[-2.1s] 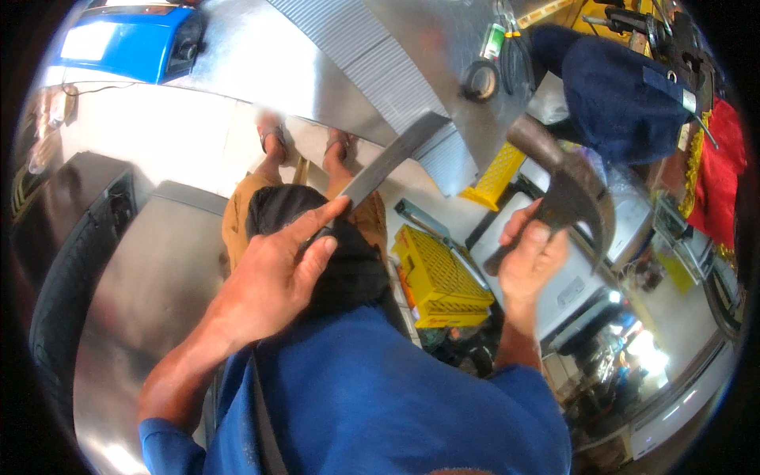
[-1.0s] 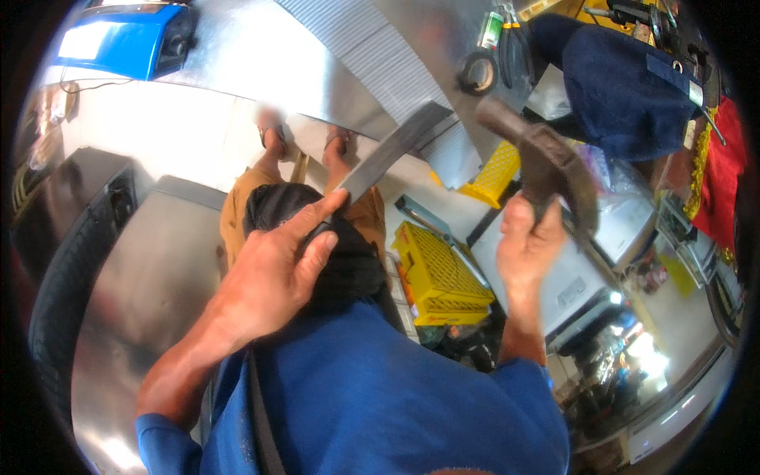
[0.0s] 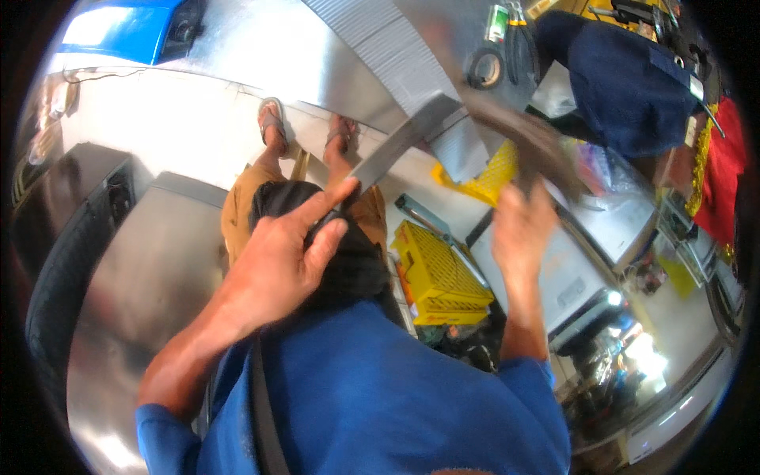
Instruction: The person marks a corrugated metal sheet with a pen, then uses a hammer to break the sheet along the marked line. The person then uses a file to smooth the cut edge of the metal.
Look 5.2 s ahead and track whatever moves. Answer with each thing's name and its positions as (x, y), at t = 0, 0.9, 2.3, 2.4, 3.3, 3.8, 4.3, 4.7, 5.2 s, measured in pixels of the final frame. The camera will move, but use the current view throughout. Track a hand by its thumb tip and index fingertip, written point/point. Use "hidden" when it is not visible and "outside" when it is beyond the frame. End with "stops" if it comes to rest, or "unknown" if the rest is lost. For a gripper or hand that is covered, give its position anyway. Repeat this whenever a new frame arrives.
claw hammer: (527, 164) (504, 149) (499, 148) (499, 149) (530, 171) (508, 155) stops
flat steel blade with dark handle: (388, 153) (400, 150) (398, 147) (397, 147) (398, 152) (400, 149) (404, 148) stops
left hand: (337, 227)/(341, 188) (347, 229)/(354, 180) (350, 231)/(354, 182) (351, 227)/(354, 180) (354, 230)/(355, 190) (346, 236)/(354, 187) (353, 235)/(355, 191) (352, 236)/(358, 184) (354, 235)/(360, 184)
right hand: (503, 190)/(511, 174) (481, 148)/(492, 135) (477, 151)/(488, 143) (476, 151)/(488, 143) (506, 182)/(517, 167) (488, 149)/(483, 149) (486, 147)/(484, 143) stops

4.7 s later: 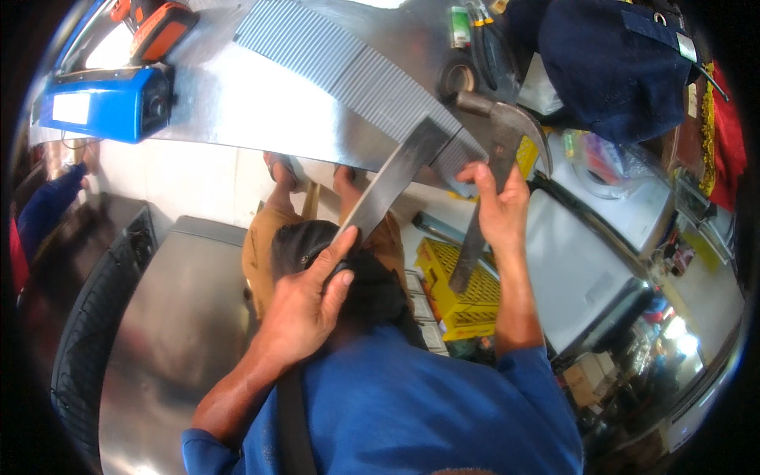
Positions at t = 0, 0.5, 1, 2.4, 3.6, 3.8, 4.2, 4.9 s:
claw hammer: (500, 164) (501, 163) (501, 163) (502, 161) (510, 162) (551, 163) (551, 172) (545, 177)
right hand: (478, 164)/(479, 157) (479, 163)/(478, 157) (480, 163)/(478, 158) (480, 161)/(477, 157) (501, 185)/(522, 145) (525, 183)/(541, 154) (516, 187)/(532, 152) (512, 190)/(524, 161)

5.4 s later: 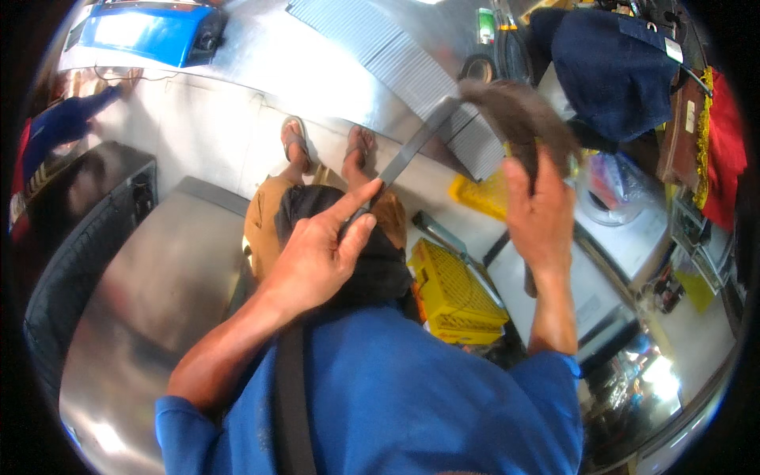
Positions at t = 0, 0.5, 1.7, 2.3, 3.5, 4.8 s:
claw hammer: (525, 148) (577, 185) (535, 151) (509, 140) (473, 79) (473, 79)
flat steel blade with dark handle: (404, 154) (406, 161) (414, 147) (410, 148) (395, 137) (504, 29)
corrugated metal sheet: (406, 71) (406, 71) (406, 71) (406, 71) (381, 63) (376, 93)
left hand: (368, 219)/(370, 182) (372, 221)/(373, 184) (370, 213)/(371, 178) (377, 224)/(371, 187) (382, 94)/(410, 37) (379, 127)/(399, 73)
right hand: (514, 161)/(522, 144) (530, 182)/(536, 165) (509, 165)/(519, 147) (505, 156)/(522, 138) (383, 220)/(413, 196) (512, 99)/(527, 74)

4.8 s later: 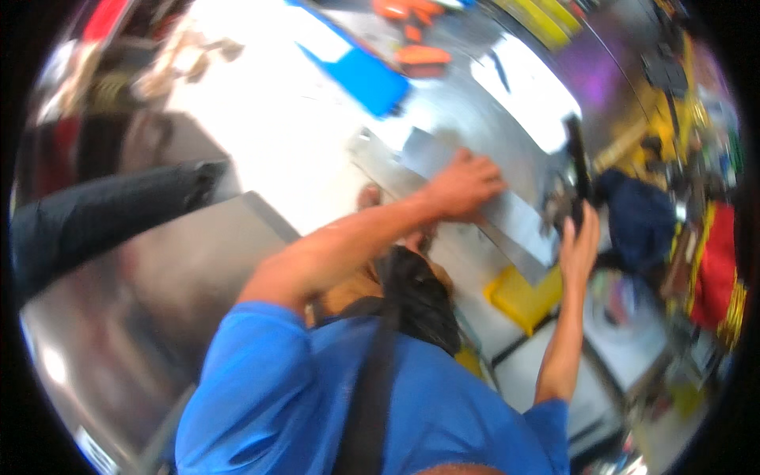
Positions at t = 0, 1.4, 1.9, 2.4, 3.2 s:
claw hammer: (559, 209) (305, 206) (72, 76) hidden outside
flat steel blade with dark handle: (578, 172) (515, 154) hidden hidden hidden
corrugated metal sheet: (481, 194) (178, 151) (99, 54) hidden outside
left hand: (475, 220)/(502, 185) (226, 202)/(197, 168) (146, 77)/(122, 49) (125, 84)/(116, 87) outside/(181, 1)
right hand: (568, 220)/(582, 202) (357, 189)/(376, 176) (125, 40)/(144, 30) outside outside

